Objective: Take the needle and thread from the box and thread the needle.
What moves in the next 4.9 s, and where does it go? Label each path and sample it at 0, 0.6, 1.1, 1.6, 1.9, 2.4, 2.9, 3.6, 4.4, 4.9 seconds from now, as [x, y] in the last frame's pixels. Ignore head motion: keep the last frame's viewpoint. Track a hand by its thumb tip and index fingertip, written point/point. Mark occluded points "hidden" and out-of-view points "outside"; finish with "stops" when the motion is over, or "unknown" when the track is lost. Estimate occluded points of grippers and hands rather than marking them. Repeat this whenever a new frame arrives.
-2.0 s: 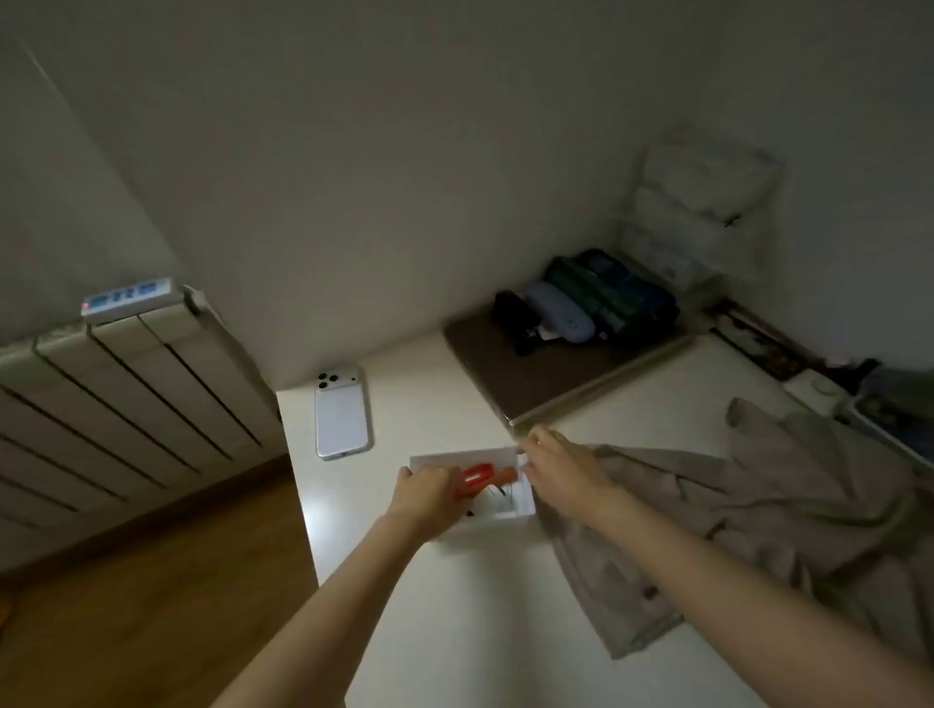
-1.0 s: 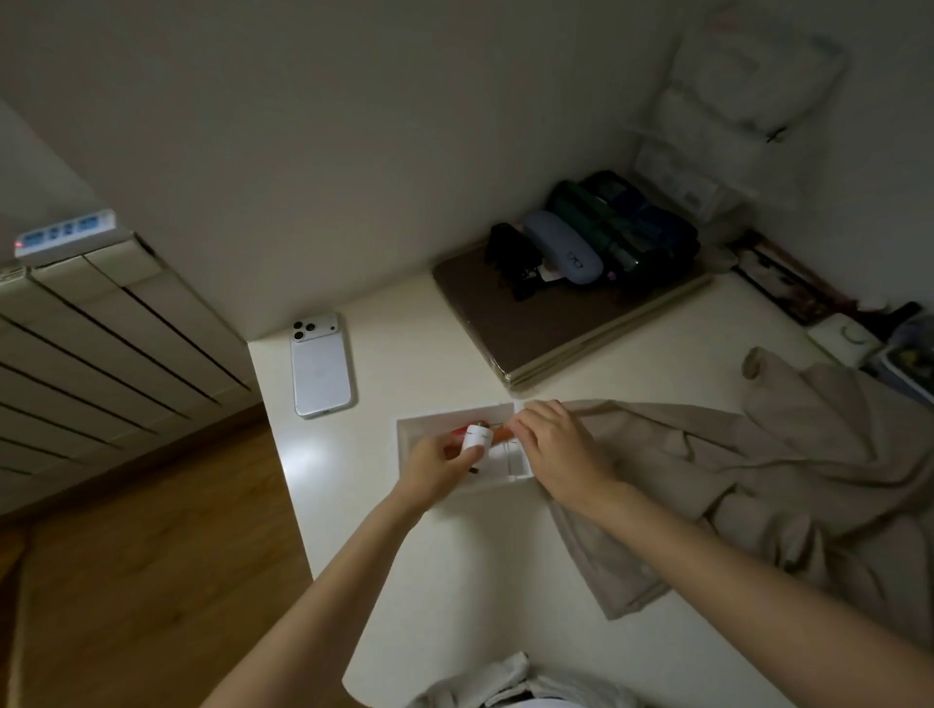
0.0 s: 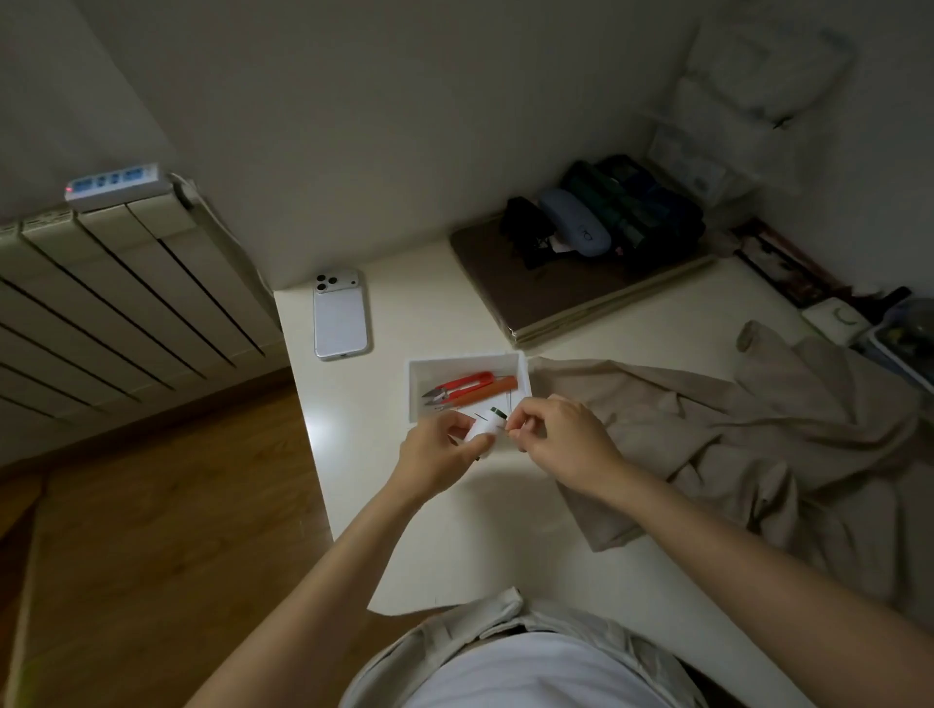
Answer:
white thread spool: [486, 428] [484, 449] [470, 458] [521, 466] [539, 460] [521, 441] [521, 431] [519, 422] [525, 461] [525, 461]
sewing needle: hidden [515, 452] [561, 459] [531, 447] [534, 461] hidden hidden hidden hidden hidden
left hand: [494, 434]/[487, 437] [477, 439]/[473, 459] [452, 441]/[450, 448] [484, 441]/[511, 444] [504, 438]/[516, 436] [489, 423]/[506, 434] [492, 419]/[516, 427] [494, 416]/[516, 420] [501, 467]/[505, 459] [489, 454]/[495, 447]
right hand: [512, 426]/[506, 430] [536, 464]/[535, 470] [558, 468]/[558, 472] [536, 468]/[530, 466] [533, 473]/[527, 469] [523, 475]/[539, 449] [522, 450]/[524, 439] [535, 416]/[533, 415] [550, 445]/[549, 447] [512, 443]/[510, 443]

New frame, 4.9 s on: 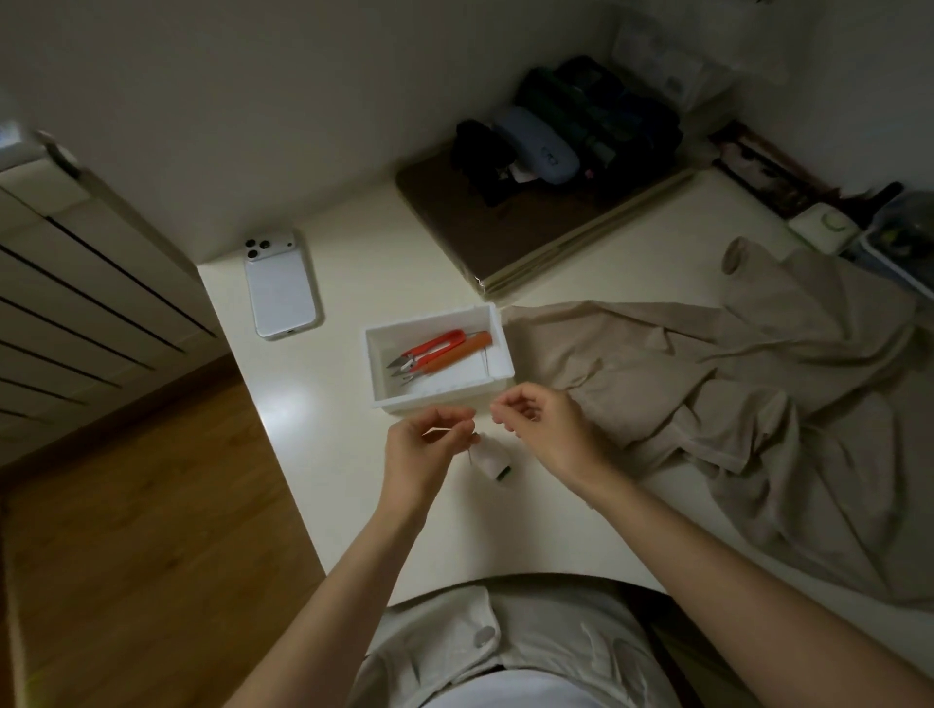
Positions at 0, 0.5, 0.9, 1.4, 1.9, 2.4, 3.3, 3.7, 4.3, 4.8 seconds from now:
sewing needle: hidden hidden hidden hidden [486, 426] [477, 433] [465, 436] [464, 445] [447, 454] [439, 454]
left hand: [468, 424]/[474, 416] [482, 426]/[487, 416] [442, 473]/[451, 469] [496, 440]/[506, 435] [495, 405]/[501, 397] [487, 403]/[495, 404] [474, 398]/[483, 398] [463, 421]/[452, 409] [445, 424]/[455, 416] [442, 423]/[453, 427]
right hand: [493, 408]/[491, 408] [483, 413]/[493, 394] [474, 432]/[480, 429] [515, 411]/[517, 411] [500, 396]/[511, 388] [496, 403]/[505, 396] [480, 404]/[478, 393] [484, 399]/[486, 402] [462, 421]/[468, 424] [449, 420]/[453, 423]

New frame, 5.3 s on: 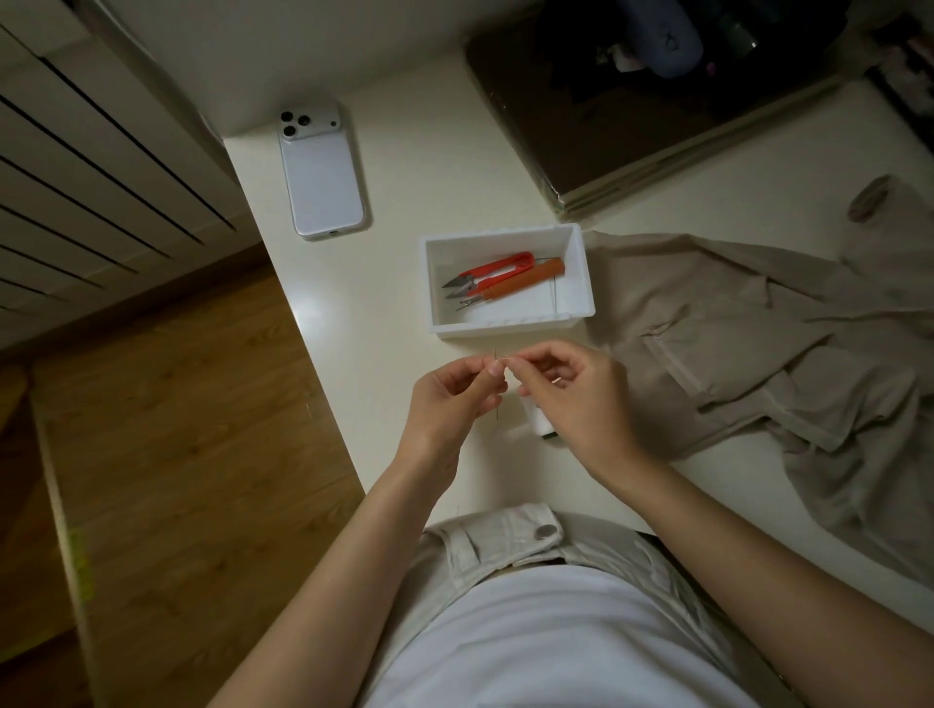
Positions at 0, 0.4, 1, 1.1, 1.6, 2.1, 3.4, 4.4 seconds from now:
sewing needle: [496, 385] [500, 387] [493, 380] [494, 382] [478, 377] [483, 376] [499, 368] [504, 368]
left hand: [501, 367]/[510, 369] [505, 371]/[509, 367] [491, 358]/[495, 360] [489, 356]/[490, 354] [473, 352]/[473, 328] [470, 348]/[463, 322] [507, 363]/[507, 363] [512, 366]/[513, 365]
right hand: [507, 363]/[509, 360] [514, 357]/[518, 362] [517, 360]/[519, 363] [517, 362]/[518, 366] [506, 373]/[506, 381] [495, 375]/[494, 383] [525, 322]/[524, 325] [516, 343]/[516, 345]

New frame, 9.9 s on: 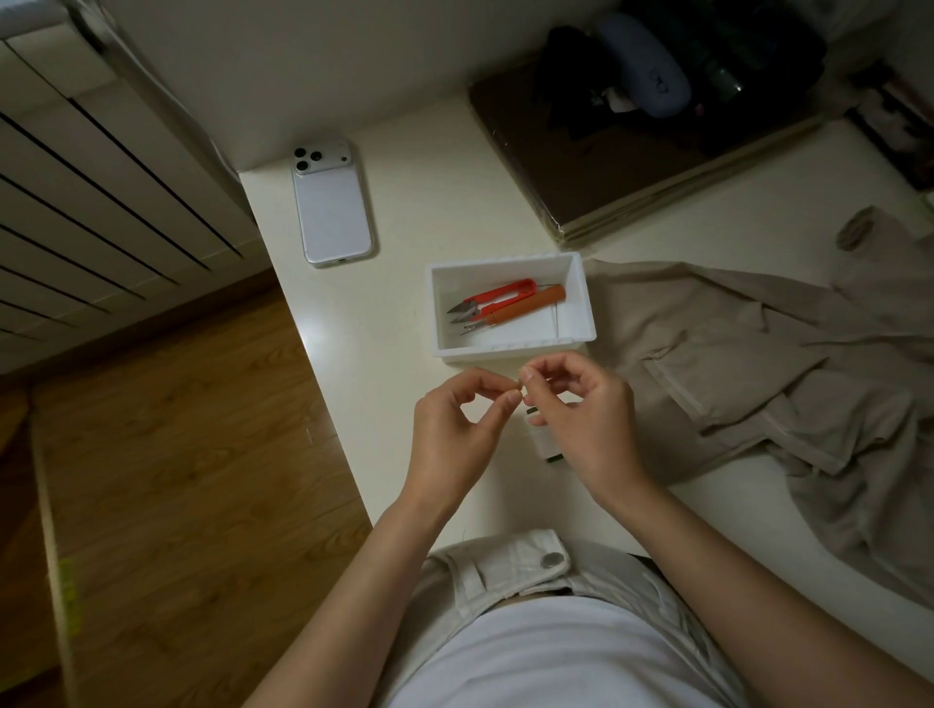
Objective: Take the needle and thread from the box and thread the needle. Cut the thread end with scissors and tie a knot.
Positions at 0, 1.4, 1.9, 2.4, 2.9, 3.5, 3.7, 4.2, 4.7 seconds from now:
sewing needle: [522, 390] [512, 406] [519, 399] [534, 391] [544, 395] [565, 391] [594, 374] [623, 367] [703, 333]
left hand: [521, 387]/[526, 391] [466, 360]/[474, 369] [530, 405]/[520, 414] [478, 366]/[488, 378] [470, 389]/[471, 407] [487, 390]/[495, 399] [543, 379]/[545, 391] [522, 396]/[533, 408] [606, 383]/[613, 396]
right hand: [521, 370]/[520, 373] [507, 394]/[505, 401] [512, 391]/[515, 387] [538, 387]/[524, 379] [558, 389]/[527, 382] [583, 387]/[553, 381] [617, 372]/[585, 369] [653, 369]/[622, 361] [729, 333]/[702, 320]

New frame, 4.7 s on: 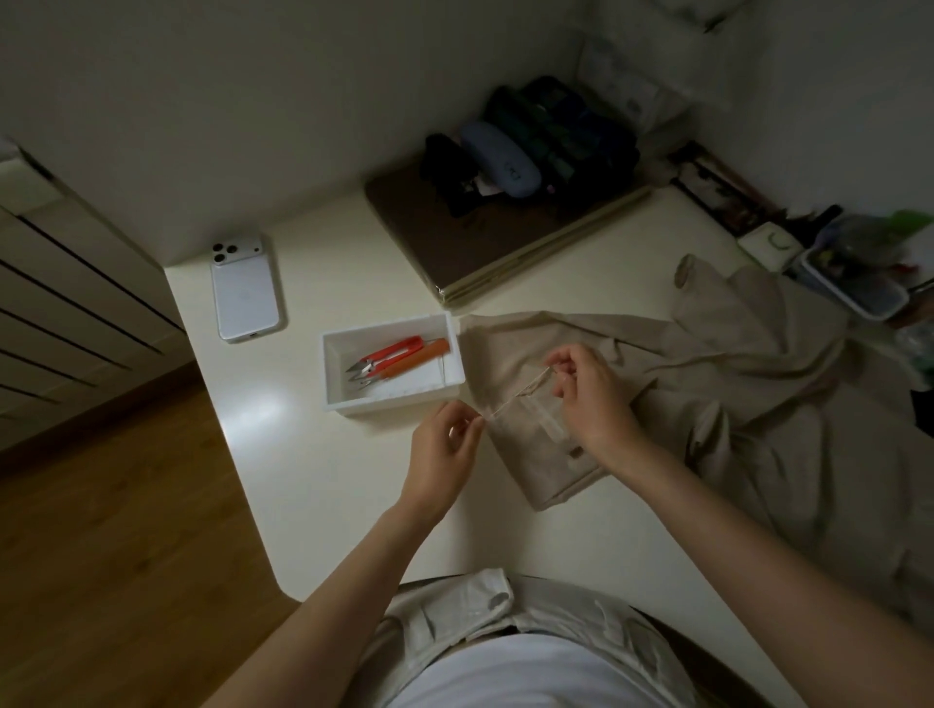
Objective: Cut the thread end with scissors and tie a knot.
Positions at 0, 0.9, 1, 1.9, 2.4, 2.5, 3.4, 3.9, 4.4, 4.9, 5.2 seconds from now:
white thread spool: [365, 475] [365, 475] [365, 475] [508, 435] [501, 456] [500, 461] [488, 501] [478, 532] [507, 414] [543, 327] [543, 327]
sewing needle: [549, 369] [596, 376] [590, 390] [602, 375] [574, 362] [576, 350] [612, 250] [561, 329] [575, 313] [611, 266] [638, 237]
left hand: [477, 420]/[481, 431] [459, 453]/[453, 442] [541, 509]/[533, 471] [501, 439]/[500, 407] [557, 367]/[555, 368] [541, 358]/[544, 363] [531, 306]/[524, 321] [489, 535]/[492, 503] [509, 419]/[502, 391] [491, 309]/[491, 335] [479, 304]/[477, 326]
right hand: [567, 368]/[547, 359] [611, 380]/[590, 371] [601, 397]/[582, 389] [609, 376]/[591, 371] [575, 356]/[564, 354] [581, 347]/[565, 345] [624, 243]/[601, 247] [569, 322]/[551, 327] [589, 305]/[569, 310] [626, 257]/[601, 263] [655, 232]/[630, 237]

